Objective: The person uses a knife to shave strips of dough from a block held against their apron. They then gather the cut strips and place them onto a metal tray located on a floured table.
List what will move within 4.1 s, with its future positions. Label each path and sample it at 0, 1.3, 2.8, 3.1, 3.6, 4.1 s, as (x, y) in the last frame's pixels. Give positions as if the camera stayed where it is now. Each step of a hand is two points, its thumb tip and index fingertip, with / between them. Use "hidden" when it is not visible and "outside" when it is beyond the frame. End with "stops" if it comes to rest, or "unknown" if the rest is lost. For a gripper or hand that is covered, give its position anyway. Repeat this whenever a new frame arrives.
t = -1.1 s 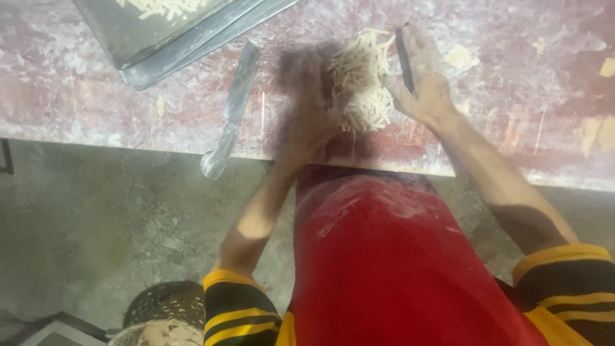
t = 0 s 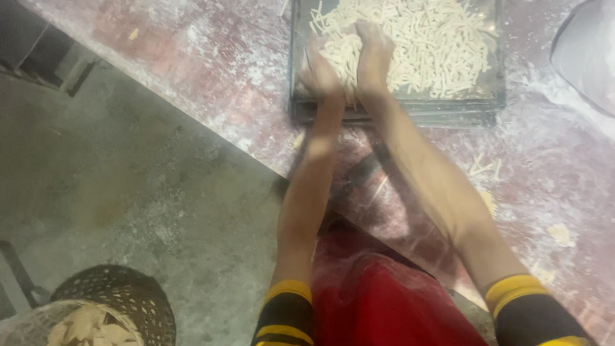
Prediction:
dark dough scraper: hidden hidden (492, 261) (490, 268) (487, 278) (485, 289)
small bunch of dough scraps: (483, 170) (483, 170) (462, 208) hidden hidden hidden
left hand: (321, 34)/(332, 33) (351, 144)/(351, 142) (449, 193)/(455, 195) (451, 141)/(439, 145) (330, 154)/(331, 151) (367, 178)/(364, 173)
right hand: (364, 25)/(348, 33) (495, 171)/(496, 163) (482, 272)/(482, 278) (494, 186)/(487, 191) (541, 256)/(546, 247) (480, 288)/(493, 283)

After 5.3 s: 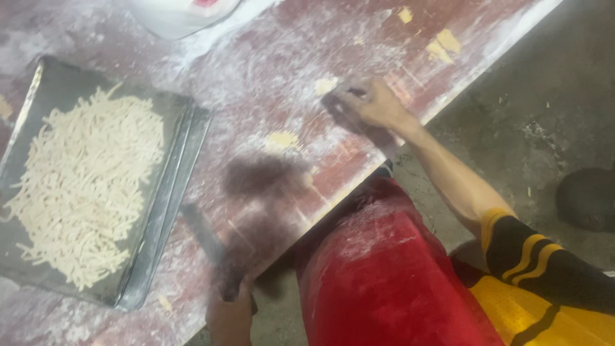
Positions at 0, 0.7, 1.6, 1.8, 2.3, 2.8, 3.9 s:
long metal knife: (215, 255) (237, 188) (274, 128) (285, 117) (284, 109) (232, 184) (237, 209)
dark dough scraper: (338, 100) (565, 22) (560, 6) (551, 20) (515, 31) (377, 83) (384, 66)
long flat dough piece: hidden hidden outside outside (523, 16) (419, 30) (362, 72)
left hand: (246, 278)/(226, 284) (267, 224)/(247, 230) (295, 160)/(271, 160) (305, 142)/(284, 146) (308, 137)/(291, 145) (270, 203)/(260, 208) (318, 121)/(288, 101)
right hand: (338, 97)/(334, 97) outside (560, 4)/(562, 12) (544, 2)/(563, 16) (484, 38)/(490, 43) (372, 58)/(373, 68) (381, 90)/(368, 50)

